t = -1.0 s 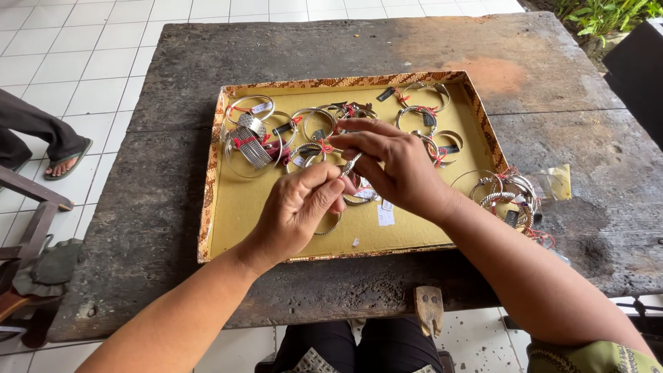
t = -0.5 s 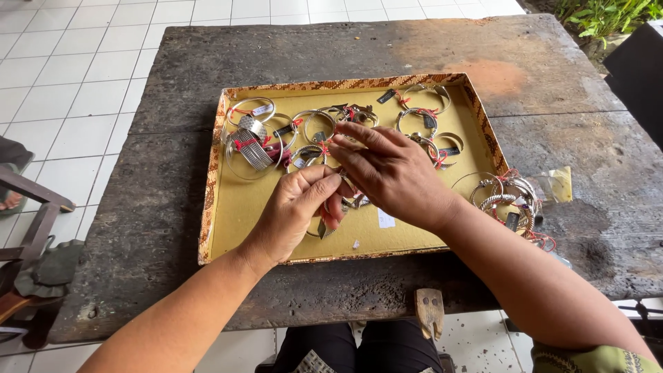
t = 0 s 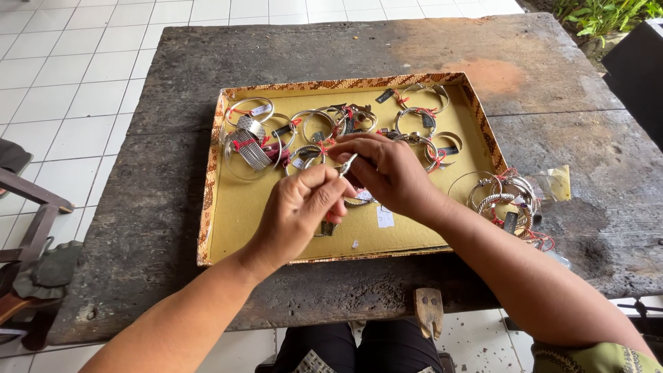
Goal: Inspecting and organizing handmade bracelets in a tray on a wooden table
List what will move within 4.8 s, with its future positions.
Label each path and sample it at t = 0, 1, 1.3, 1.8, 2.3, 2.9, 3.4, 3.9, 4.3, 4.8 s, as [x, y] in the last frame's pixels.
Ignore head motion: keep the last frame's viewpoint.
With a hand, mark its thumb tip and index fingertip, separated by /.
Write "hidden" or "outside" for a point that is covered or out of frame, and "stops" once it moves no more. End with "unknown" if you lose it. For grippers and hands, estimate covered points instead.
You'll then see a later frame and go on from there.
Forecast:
silver bangle with red string: [347, 166] [353, 165] [349, 180] [345, 182] [351, 169] [350, 169] [358, 169] [358, 170] [354, 169] [349, 167]
left hand: [341, 181]/[348, 202] [343, 179]/[356, 192] [343, 179]/[351, 202] [343, 180]/[350, 203] [343, 182]/[355, 201] [343, 181]/[356, 195] [349, 188]/[357, 197] [349, 194]/[355, 199] [344, 181]/[353, 199] [338, 180]/[356, 194]
right hand: [342, 158]/[333, 153] [350, 153]/[342, 146] [345, 160]/[333, 150] [340, 167]/[333, 156] [344, 159]/[334, 152] [345, 156]/[336, 147] [344, 156]/[331, 155] [354, 151]/[335, 146] [340, 168]/[328, 155] [349, 154]/[337, 145]

